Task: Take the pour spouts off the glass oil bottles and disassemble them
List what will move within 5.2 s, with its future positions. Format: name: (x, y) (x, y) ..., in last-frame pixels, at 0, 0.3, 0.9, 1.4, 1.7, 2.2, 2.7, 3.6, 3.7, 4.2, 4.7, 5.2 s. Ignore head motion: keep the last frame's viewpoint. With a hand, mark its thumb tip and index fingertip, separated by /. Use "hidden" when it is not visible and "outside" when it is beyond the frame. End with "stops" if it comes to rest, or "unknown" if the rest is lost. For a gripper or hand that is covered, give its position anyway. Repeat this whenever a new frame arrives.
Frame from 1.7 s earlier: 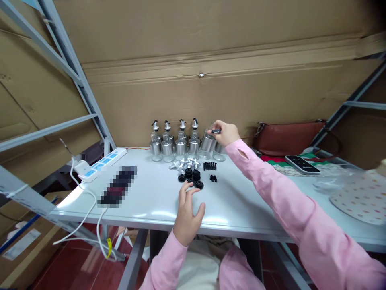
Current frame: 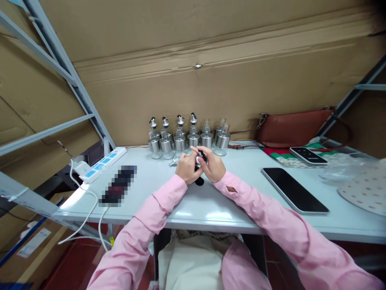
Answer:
silver pour spout: (200, 159) (200, 161) (200, 162) (201, 162) (201, 161) (203, 167) (195, 163) (184, 158) (184, 158) (184, 158) (184, 158) (189, 162)
black spout lever cap: (203, 155) (203, 159) (204, 159) (204, 158) (205, 158) (205, 162) (213, 148) (212, 160) (212, 161) (213, 160) (213, 159) hidden
small black spout nozzle: hidden hidden hidden hidden hidden hidden (195, 157) (183, 152) (183, 152) (184, 152) (184, 153) (189, 156)
left hand: (202, 164)/(200, 160) (205, 168)/(197, 165) (206, 168)/(199, 170) (207, 168)/(201, 168) (204, 169)/(198, 168) (209, 171)/(200, 174) (204, 165)/(196, 164) (192, 157)/(185, 158) (192, 157)/(185, 158) (191, 157)/(185, 159) (192, 157)/(186, 159) (199, 166)/(187, 168)
right hand: (199, 159)/(196, 148) (196, 167)/(194, 153) (199, 164)/(197, 157) (200, 160)/(199, 157) (196, 166)/(200, 157) (198, 169)/(206, 163) (215, 144)/(216, 153) (212, 160)/(211, 160) (211, 161)/(211, 161) (216, 161)/(213, 161) (219, 159)/(214, 161) (203, 154)/(199, 155)

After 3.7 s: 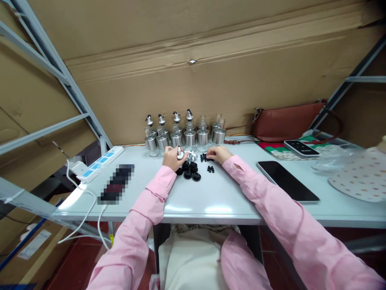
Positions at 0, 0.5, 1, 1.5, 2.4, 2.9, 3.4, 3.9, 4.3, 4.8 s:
silver pour spout: (180, 154) (180, 154) (180, 154) (186, 158) (194, 161) (184, 154) stops
small black spout nozzle: (180, 148) (180, 148) (180, 149) (186, 152) (196, 157) (206, 155) (210, 163) (209, 164) (209, 167) (208, 168)
left hand: (188, 153)/(182, 154) (188, 153)/(182, 155) (189, 153)/(182, 155) (195, 161)/(184, 164) (201, 166)/(192, 164) (186, 153)/(186, 153) stops
right hand: (207, 157)/(207, 157) (213, 156)/(209, 157) (215, 155)/(211, 157) (199, 150)/(195, 151) (195, 154)/(203, 160) (208, 157)/(207, 157) (211, 164)/(211, 166) (208, 164)/(210, 166) (206, 166)/(209, 168) (206, 167)/(207, 166)

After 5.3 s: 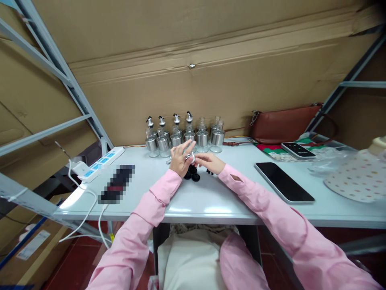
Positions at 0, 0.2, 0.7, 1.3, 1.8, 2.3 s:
left hand: (191, 156)/(194, 143) (192, 156)/(194, 141) (193, 156)/(190, 154) (189, 149)/(188, 149) (185, 146)/(184, 153) (183, 146)/(181, 156)
right hand: (194, 161)/(190, 162) (194, 157)/(191, 158) (195, 149)/(200, 161) (194, 148)/(195, 158) (193, 154)/(194, 159) (192, 158)/(192, 157)

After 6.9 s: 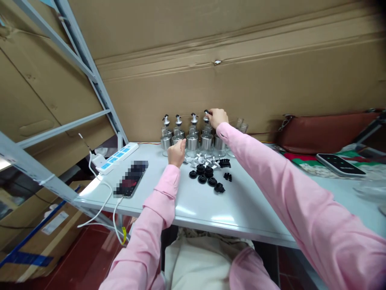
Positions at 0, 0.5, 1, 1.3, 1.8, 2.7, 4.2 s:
glass oil bottle with steel sleeve: (207, 132) (232, 112) (208, 147) (207, 148) (207, 164) (200, 150) (210, 138)
silver pour spout: (207, 117) (267, 74) (216, 123) (218, 123) (220, 129) (227, 129) (219, 131)
black spout lever cap: (207, 112) (280, 59) (217, 119) (221, 121) hidden hidden hidden
left hand: (185, 139)/(183, 148) (188, 141)/(187, 145) (217, 157)/(202, 137) (216, 161)/(205, 142) (200, 173)/(218, 164) (211, 159)/(204, 146) (183, 146)/(183, 147)
right hand: (208, 115)/(208, 113) (275, 71)/(262, 66) (203, 112)/(202, 121) (207, 109)/(205, 124) (211, 99)/(218, 124) (210, 130)/(209, 122) (210, 128)/(211, 124)

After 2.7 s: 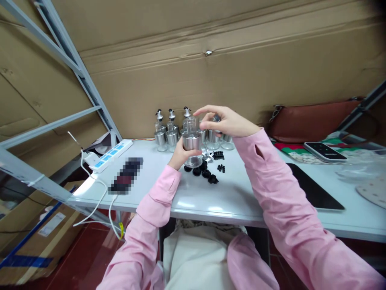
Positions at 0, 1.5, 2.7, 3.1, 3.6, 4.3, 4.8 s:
glass oil bottle with steel sleeve: (192, 143) (202, 131) (202, 128) stops
silver pour spout: (216, 119) (210, 124) hidden (246, 113) (200, 150) (197, 152) (187, 149)
black spout lever cap: hidden hidden hidden hidden (205, 144) (211, 142) (224, 148)
left hand: (203, 151)/(197, 139) (176, 141)/(177, 141) (161, 140)/(155, 138) (172, 141)/(159, 133) (204, 152)/(201, 142) (204, 151)/(195, 155) (195, 147)/(187, 152)

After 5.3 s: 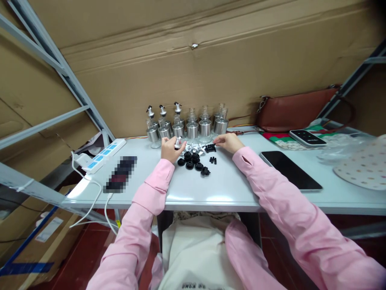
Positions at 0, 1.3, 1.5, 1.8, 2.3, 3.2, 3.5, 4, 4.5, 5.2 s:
black spout lever cap: (212, 144) (211, 146) (211, 146) (210, 147) (210, 148) (210, 148) (211, 146) (211, 153) (212, 155) (211, 147)
right hand: (216, 145)/(213, 144) (216, 148)/(213, 149) (216, 149)/(214, 150) (215, 149)/(213, 149) (213, 150)/(214, 150) (213, 149)/(213, 150) (214, 147)/(214, 149) (214, 154)/(214, 154) (214, 154)/(214, 154) (215, 146)/(215, 147)

